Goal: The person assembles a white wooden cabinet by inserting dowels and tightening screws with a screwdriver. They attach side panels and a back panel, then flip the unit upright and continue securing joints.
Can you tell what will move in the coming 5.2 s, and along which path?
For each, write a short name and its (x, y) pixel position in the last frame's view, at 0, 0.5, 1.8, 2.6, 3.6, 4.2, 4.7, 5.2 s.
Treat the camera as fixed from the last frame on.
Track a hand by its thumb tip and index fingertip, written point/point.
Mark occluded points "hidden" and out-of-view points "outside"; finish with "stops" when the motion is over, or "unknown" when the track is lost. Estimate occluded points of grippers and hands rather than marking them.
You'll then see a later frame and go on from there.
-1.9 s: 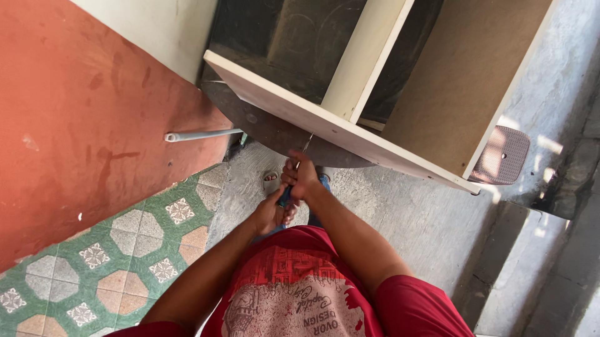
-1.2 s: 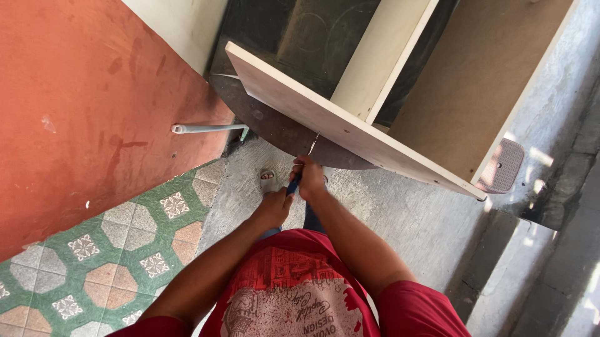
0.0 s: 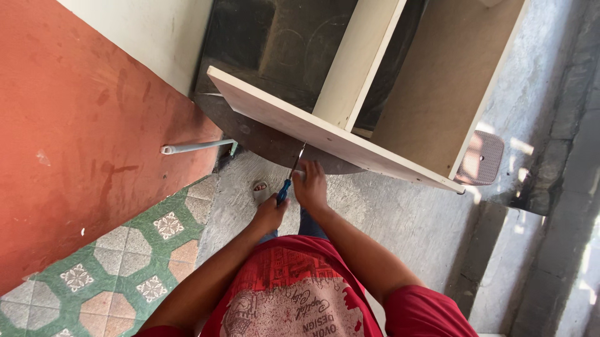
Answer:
left hand: (289, 204)/(284, 207) (280, 196)/(280, 203) (282, 202)/(287, 198) (280, 200)/(282, 205) (282, 202)/(286, 208) (275, 201)/(284, 207) stops
right hand: (291, 175)/(294, 168) (283, 188)/(282, 185) (284, 157)/(284, 167) (282, 158)/(280, 166) (284, 157)/(284, 170) stops

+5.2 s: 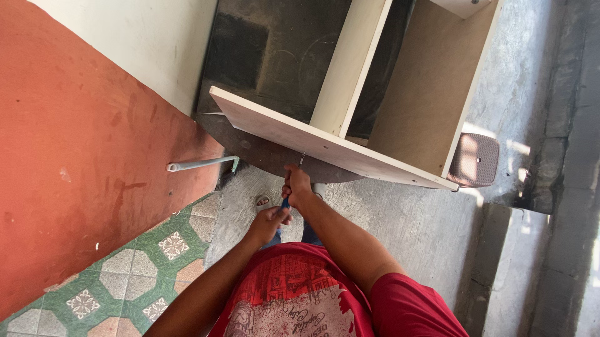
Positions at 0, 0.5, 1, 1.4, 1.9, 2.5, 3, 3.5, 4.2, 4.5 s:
left hand: (283, 210)/(288, 218) (289, 211)/(287, 216) (289, 215)/(280, 214) (284, 210)/(286, 212) (280, 207)/(291, 211) (279, 207)/(289, 215) (286, 210)/(285, 213) (280, 206)/(281, 208) (285, 211)/(278, 209) (278, 206)/(288, 214)

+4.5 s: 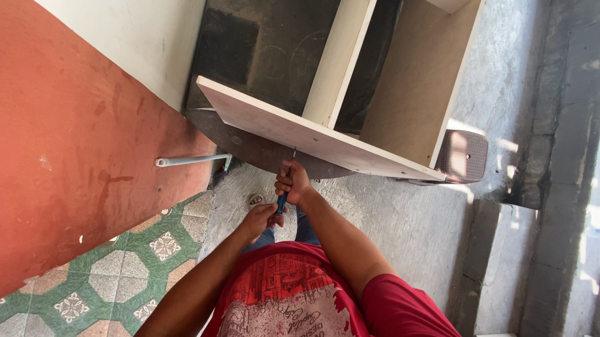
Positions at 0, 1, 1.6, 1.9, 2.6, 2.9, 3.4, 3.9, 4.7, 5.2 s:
blue-handled screwdriver: (285, 185) (281, 182) (280, 182) (286, 184) (284, 182) (283, 181) (283, 185) (284, 182) (429, 229) (495, 212)
left hand: (274, 203)/(284, 211) (280, 207)/(273, 208) (277, 207)/(273, 212) (273, 205)/(283, 211) (274, 203)/(282, 212) (277, 204)/(282, 213) (275, 203)/(282, 210) (279, 203)/(282, 212) (290, 174)/(287, 170) (330, 161)/(328, 154)
right hand: (284, 161)/(285, 173) (277, 164)/(278, 169) (276, 166)/(275, 171) (285, 163)/(284, 174) (283, 162)/(283, 174) (278, 161)/(279, 171) (278, 162)/(280, 173) (276, 164)/(277, 174) (419, 220)/(417, 226) (486, 203)/(483, 207)

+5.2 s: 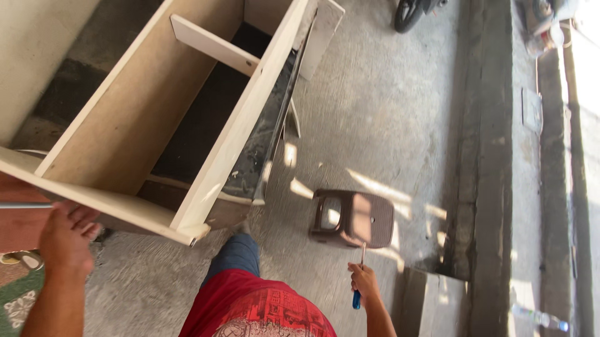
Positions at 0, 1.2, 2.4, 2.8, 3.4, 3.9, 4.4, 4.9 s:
white wooden cabinet: (164, 108) (203, 94) (220, 94) (217, 90) (184, 106) (174, 135) (181, 133) (188, 162)
blue-handled screwdriver: (360, 277) outside outside outside outside outside (288, 10) (322, 67)
left hand: (57, 207)/(78, 199) (51, 163)/(47, 182) (73, 158)/(64, 170) (74, 166)/(69, 181) (81, 253)/(104, 252) (151, 291)/(139, 307) (147, 289)/(145, 292) (159, 291)/(132, 317)
right hand: (350, 265)/(349, 270) outside outside outside outside outside (277, 18)/(286, 21) (306, 70)/(311, 67)

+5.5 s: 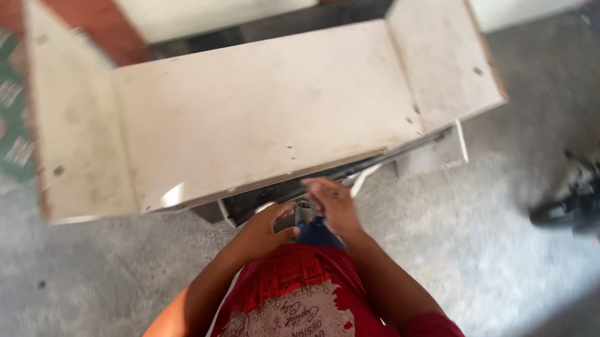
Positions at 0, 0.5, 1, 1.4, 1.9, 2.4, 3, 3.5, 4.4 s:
white wooden cabinet: (267, 122) (267, 122) (267, 122) (267, 122) (267, 122) (273, 99) (277, 111) (284, 66) (278, 51)
blue-handled screwdriver: (314, 202) (337, 166) (314, 125) (303, 139) (296, 140) (307, 158) (331, 147) (320, 44) (357, 13)
left hand: (298, 230)/(292, 204) (334, 181)/(325, 180) (314, 139)/(297, 146) (301, 148)/(289, 155) (294, 150)/(282, 158) (315, 181)/(291, 163) (322, 156)/(313, 147) (295, 71)/(289, 51) (336, 36)/(325, 3)
right hand: (315, 186)/(307, 185) (387, 185)/(380, 180) (404, 166)/(403, 165) (392, 143)/(394, 137) (391, 140)/(390, 135) (404, 152)/(403, 161) (397, 162)/(397, 168) (397, 145)/(393, 148) (397, 110)/(394, 104)

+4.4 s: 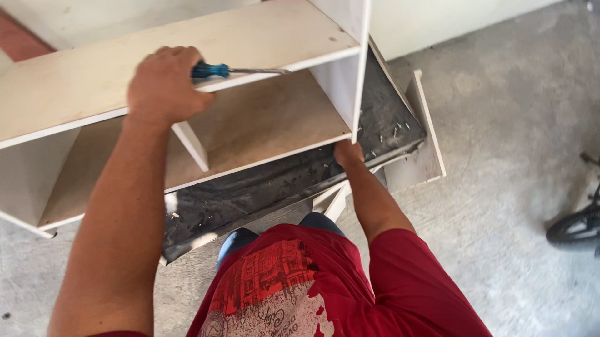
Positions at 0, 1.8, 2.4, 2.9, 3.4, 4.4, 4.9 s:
white wooden cabinet: (183, 108) hidden (144, 162) (163, 165) (192, 153) (183, 154) (184, 172)
blue-handled screwdriver: (230, 71) hidden hidden hidden (216, 163) (194, 228) (203, 223)
right hand: (341, 143)/(340, 138) (345, 211)/(342, 211) (279, 195)/(282, 171) (273, 192)/(285, 170) (320, 206)/(329, 191) (329, 205)/(336, 183) (342, 205)/(338, 203)

